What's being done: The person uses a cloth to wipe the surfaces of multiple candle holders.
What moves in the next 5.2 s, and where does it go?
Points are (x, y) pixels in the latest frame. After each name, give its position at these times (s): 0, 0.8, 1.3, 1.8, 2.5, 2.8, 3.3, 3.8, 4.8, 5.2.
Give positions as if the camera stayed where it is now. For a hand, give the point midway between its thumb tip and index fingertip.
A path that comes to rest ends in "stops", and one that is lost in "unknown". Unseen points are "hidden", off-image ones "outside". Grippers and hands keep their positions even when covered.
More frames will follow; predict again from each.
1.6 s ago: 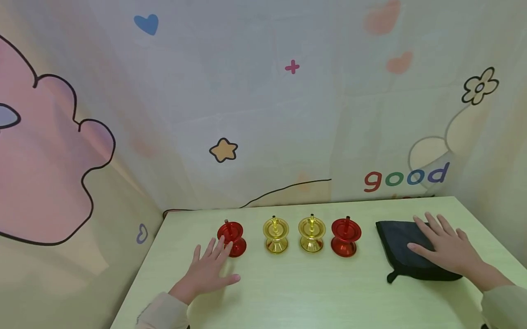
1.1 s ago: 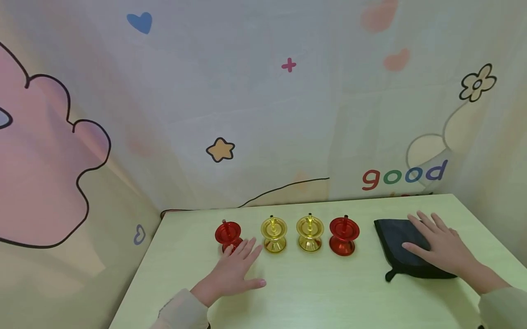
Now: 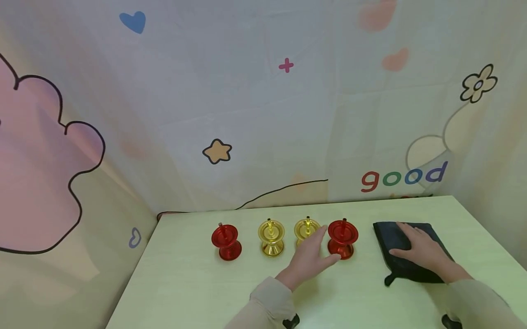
red candle holder: (343, 239) (343, 239) (346, 238) (348, 245) (344, 251) (341, 255) (338, 257) (331, 265) hidden hidden
dark folded cloth: (412, 252) (412, 252) (414, 252) (414, 253) (414, 256) (407, 248) (384, 265) (386, 276) (362, 282) (366, 285)
left hand: (331, 234) (343, 223) (345, 225) (345, 231) (341, 236) (339, 241) (337, 242) (332, 252) stops
right hand: (386, 232) (386, 234) (385, 235) (388, 232) (393, 226) (384, 218) (353, 233) (350, 251) (330, 256) (329, 254)

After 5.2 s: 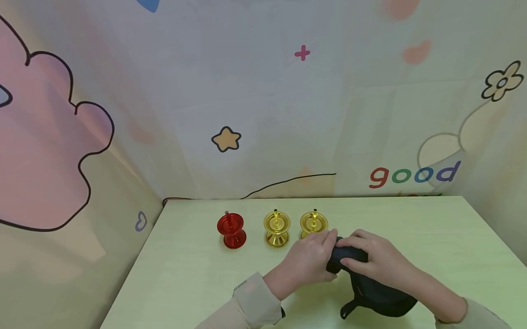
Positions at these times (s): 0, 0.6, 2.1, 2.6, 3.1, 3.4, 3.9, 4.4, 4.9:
dark folded cloth: (374, 281) (379, 292) (379, 286) (374, 278) (379, 280) (374, 273) (382, 281) (377, 278) (379, 278)

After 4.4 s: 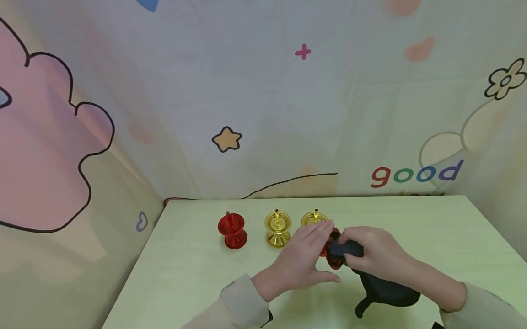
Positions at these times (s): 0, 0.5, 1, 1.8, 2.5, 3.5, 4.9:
dark folded cloth: (380, 279) (381, 279) (377, 264) (362, 270) (359, 279) stops
left hand: (335, 246) (335, 249) (326, 241) (329, 234) (328, 238) (329, 235) (329, 241)
right hand: (339, 246) (338, 251) (350, 221) (336, 234) (331, 240) (339, 231) (335, 233)

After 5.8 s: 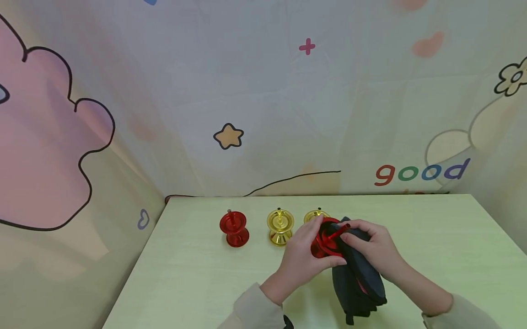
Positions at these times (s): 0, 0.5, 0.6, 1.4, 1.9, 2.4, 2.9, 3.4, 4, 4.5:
red candle holder: (327, 241) (326, 257) (328, 255) (326, 258) (327, 243) (328, 261) (317, 243) (317, 232) (317, 235) (321, 243)
dark folded cloth: (357, 271) (364, 275) (365, 274) (362, 274) (360, 271) (366, 273) (359, 248) (341, 242) (338, 250) (345, 263)
left hand: (332, 233) (333, 240) (333, 239) (330, 237) (332, 237) (335, 247) (319, 228) (316, 216) (316, 218) (321, 221)
right hand: (338, 225) (335, 235) (335, 232) (331, 234) (334, 223) (333, 238) (354, 209) (340, 227) (334, 234) (333, 237)

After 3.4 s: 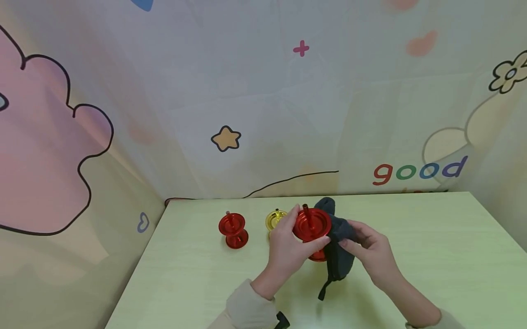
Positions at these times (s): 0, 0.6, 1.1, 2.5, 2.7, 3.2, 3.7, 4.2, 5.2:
red candle holder: (314, 232) (314, 235) (318, 243) (320, 252) (321, 251) (324, 252) (324, 254) (324, 248) (325, 255)
dark folded cloth: (338, 241) (335, 249) (342, 263) (343, 268) (340, 270) (345, 270) (339, 273) (338, 269) (341, 275)
left hand: (313, 216) (313, 218) (317, 221) (322, 231) (323, 226) (321, 223) (319, 224) (318, 225) (322, 232)
right hand: (337, 227) (331, 233) (330, 237) (331, 237) (330, 237) (333, 237) (334, 240) (336, 238) (338, 243)

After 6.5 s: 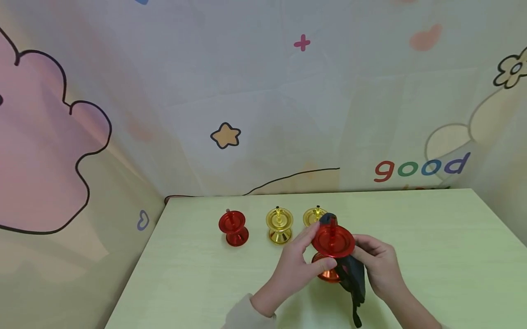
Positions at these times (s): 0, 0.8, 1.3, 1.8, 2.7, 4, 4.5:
red candle holder: (332, 250) (335, 257) (329, 250) (334, 263) (335, 250) (337, 253) (345, 272)
dark folded cloth: (349, 265) (351, 277) (348, 268) (356, 278) (355, 268) (358, 271) (368, 284)
left hand: (327, 233) (323, 230) (326, 233) (329, 239) (325, 232) (331, 234) (341, 249)
right hand: (344, 236) (346, 239) (342, 235) (347, 241) (347, 233) (350, 237) (355, 245)

